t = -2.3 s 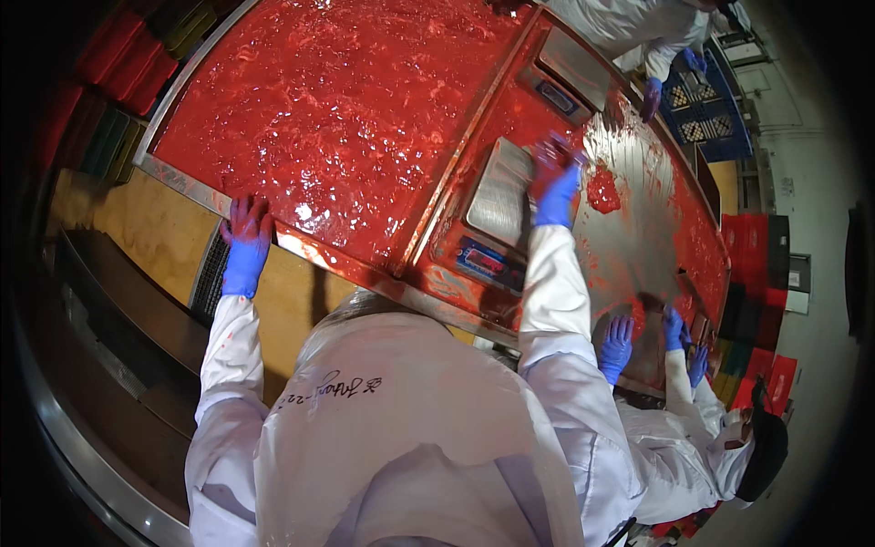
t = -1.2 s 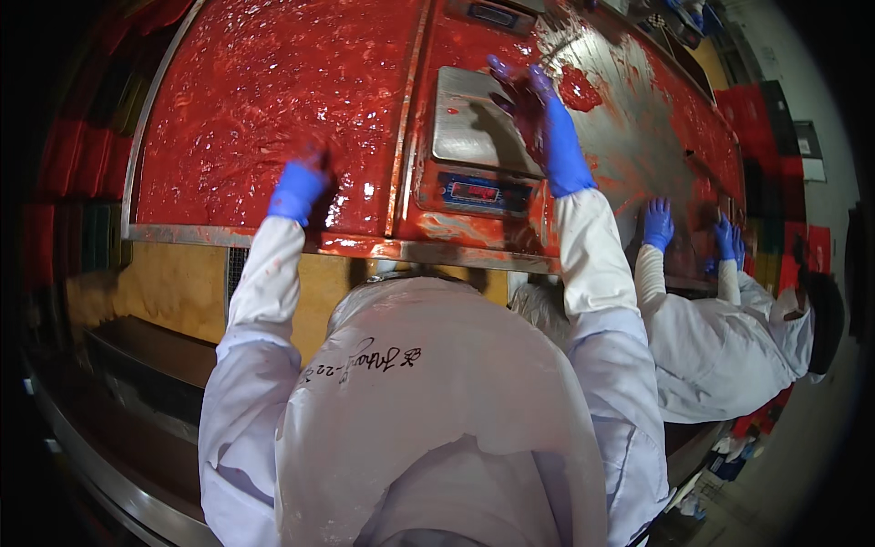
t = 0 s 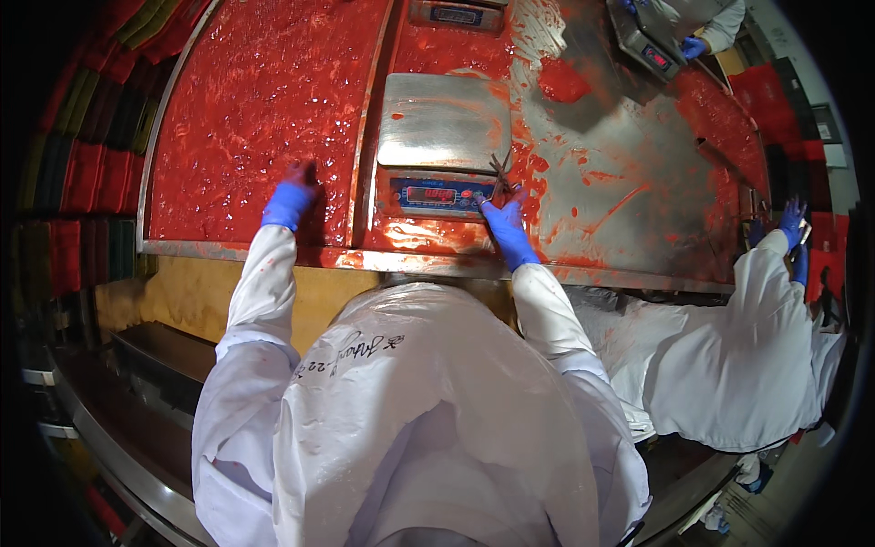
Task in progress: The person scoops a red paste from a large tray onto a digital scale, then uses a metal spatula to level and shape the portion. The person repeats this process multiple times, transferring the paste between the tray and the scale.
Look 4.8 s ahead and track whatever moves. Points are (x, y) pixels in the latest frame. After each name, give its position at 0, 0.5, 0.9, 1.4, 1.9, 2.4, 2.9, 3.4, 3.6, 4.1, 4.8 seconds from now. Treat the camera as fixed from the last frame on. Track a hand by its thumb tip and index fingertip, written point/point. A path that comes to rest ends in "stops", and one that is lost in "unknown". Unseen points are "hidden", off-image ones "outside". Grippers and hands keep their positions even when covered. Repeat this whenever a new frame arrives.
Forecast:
stained steel digital scale: (443, 139) (443, 139) (477, 141) (534, 137) (539, 140) (571, 137) (642, 127) (645, 74) stops
clean steel digital scale: (645, 38) (645, 38) (645, 38) (645, 38) (645, 38) (645, 38) (645, 38) (635, 87) (618, 89) (601, 130) (578, 126)
metal scissors: (502, 174) (567, 149) (583, 173) (572, 250) (572, 259) (574, 263) (580, 266) (562, 267) (564, 268) (599, 227) (594, 223)
left hand: (314, 180)/(310, 159) (360, 123)/(356, 119) (416, 130)/(418, 126) (481, 120)/(485, 114) (478, 132)/(480, 132) (515, 127)/(515, 125) (616, 131)/(618, 122) (549, 47)/(535, 33) (543, 52)/(521, 34) (539, 96)/(538, 77) (424, 98)/(416, 77)
right hand: (478, 198)/(509, 182) (552, 156)/(523, 157) (554, 181)/(544, 169) (539, 260)/(544, 243) (539, 271)/(544, 253) (545, 273)/(546, 260) (551, 276)/(549, 264) (539, 276)/(539, 263) (541, 276)/(540, 262) (569, 235)/(565, 227) (562, 234)/(551, 224)

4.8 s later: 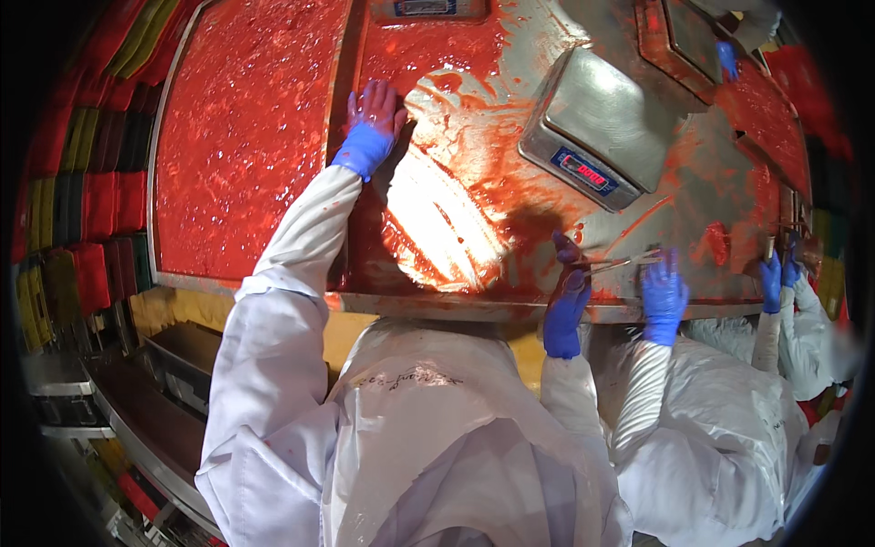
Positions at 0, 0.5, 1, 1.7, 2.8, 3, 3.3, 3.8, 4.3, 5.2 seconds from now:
metal scissors: (611, 264) (587, 255) (526, 182) (404, 230) (437, 145) (403, 218) (403, 228) (341, 80) (492, 253) (464, 106)
left hand: (403, 111)/(392, 88) (394, 220)/(392, 212) (390, 235)/(384, 229) (390, 286)/(394, 270) (373, 244)/(369, 233) (377, 293)/(381, 270) (375, 291)/(388, 279) (250, 186)/(247, 174) (386, 275)/(386, 265) (344, 228)/(346, 205)
right hand: (567, 280)/(557, 263) (561, 269)/(542, 258) (500, 194)/(486, 189) (388, 258)/(399, 259) (424, 158)/(410, 165) (395, 242)/(381, 257) (396, 250)/(388, 268) (321, 110)/(328, 117) (490, 265)/(499, 256) (418, 130)/(421, 132)

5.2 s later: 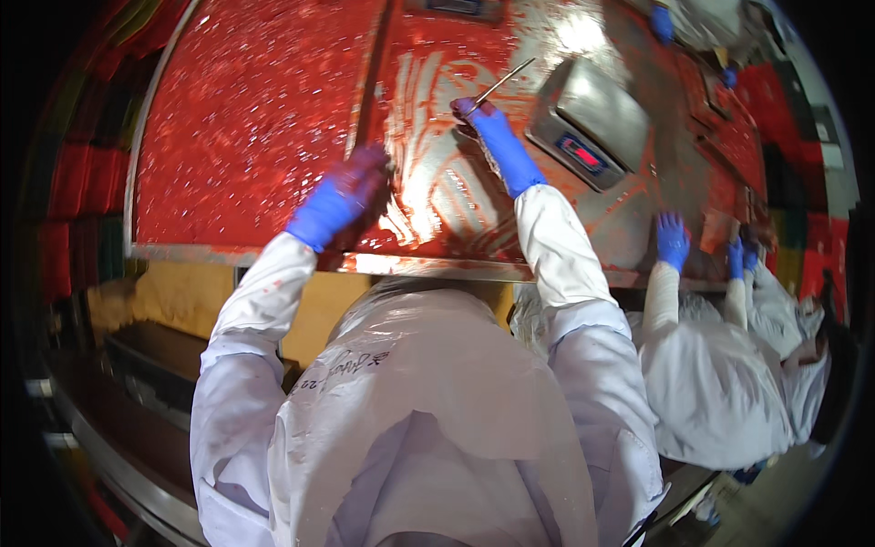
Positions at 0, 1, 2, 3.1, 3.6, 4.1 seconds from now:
clean steel digital scale: (591, 123) (567, 125) (452, 144) (445, 138) stops
metal scissors: (498, 86) (641, 89) (524, 194) (574, 151) (587, 148) (578, 171)
portion of red paste: hidden hidden hidden (299, 167) (394, 73) (375, 98)
left hand: (374, 182)/(378, 161) (275, 158)/(256, 136) (396, 98)/(385, 75) (302, 172)/(307, 159) (419, 53)/(423, 45) (306, 65)/(314, 55)
right hand: (459, 99)/(453, 104) (623, 95)/(624, 102) (493, 183)/(487, 189) (557, 157)/(535, 150) (568, 159)/(539, 153) (558, 179)/(532, 174)

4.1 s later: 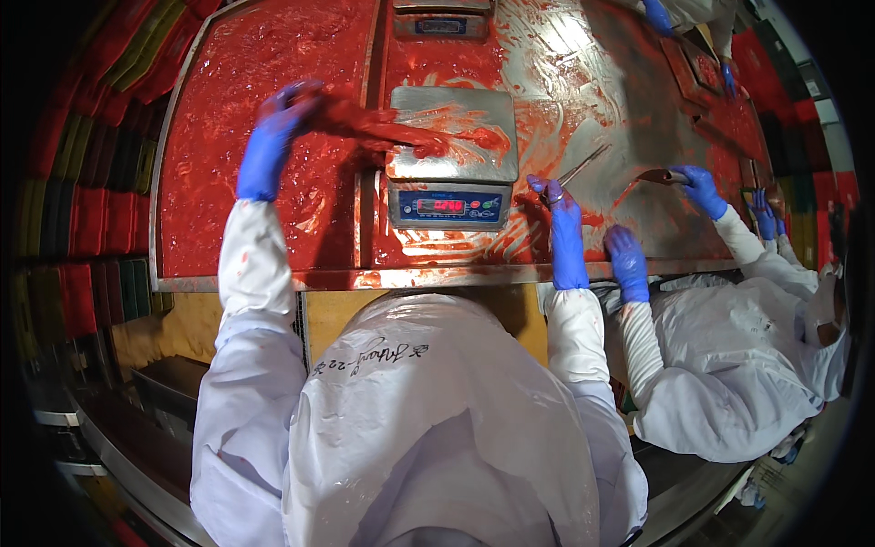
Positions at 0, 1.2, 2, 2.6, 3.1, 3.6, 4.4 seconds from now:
metal scissors: (576, 171) (553, 125) (458, 149) (537, 167) (515, 166) (556, 186) (546, 211)
portion of red paste: (383, 126) (434, 103) (460, 132) stops
left hand: (316, 101)/(322, 90) (440, 84)/(449, 60) (322, 136)/(325, 128) (307, 219)/(322, 204) (336, 257)/(351, 253) (343, 130)/(355, 122) (379, 200)/(388, 180)
right hand: (557, 181)/(534, 179) (533, 144)/(507, 153) (467, 151)/(461, 176) (549, 180)/(515, 204) (535, 176)/(501, 201) (565, 198)/(530, 216) (536, 211)/(547, 222)

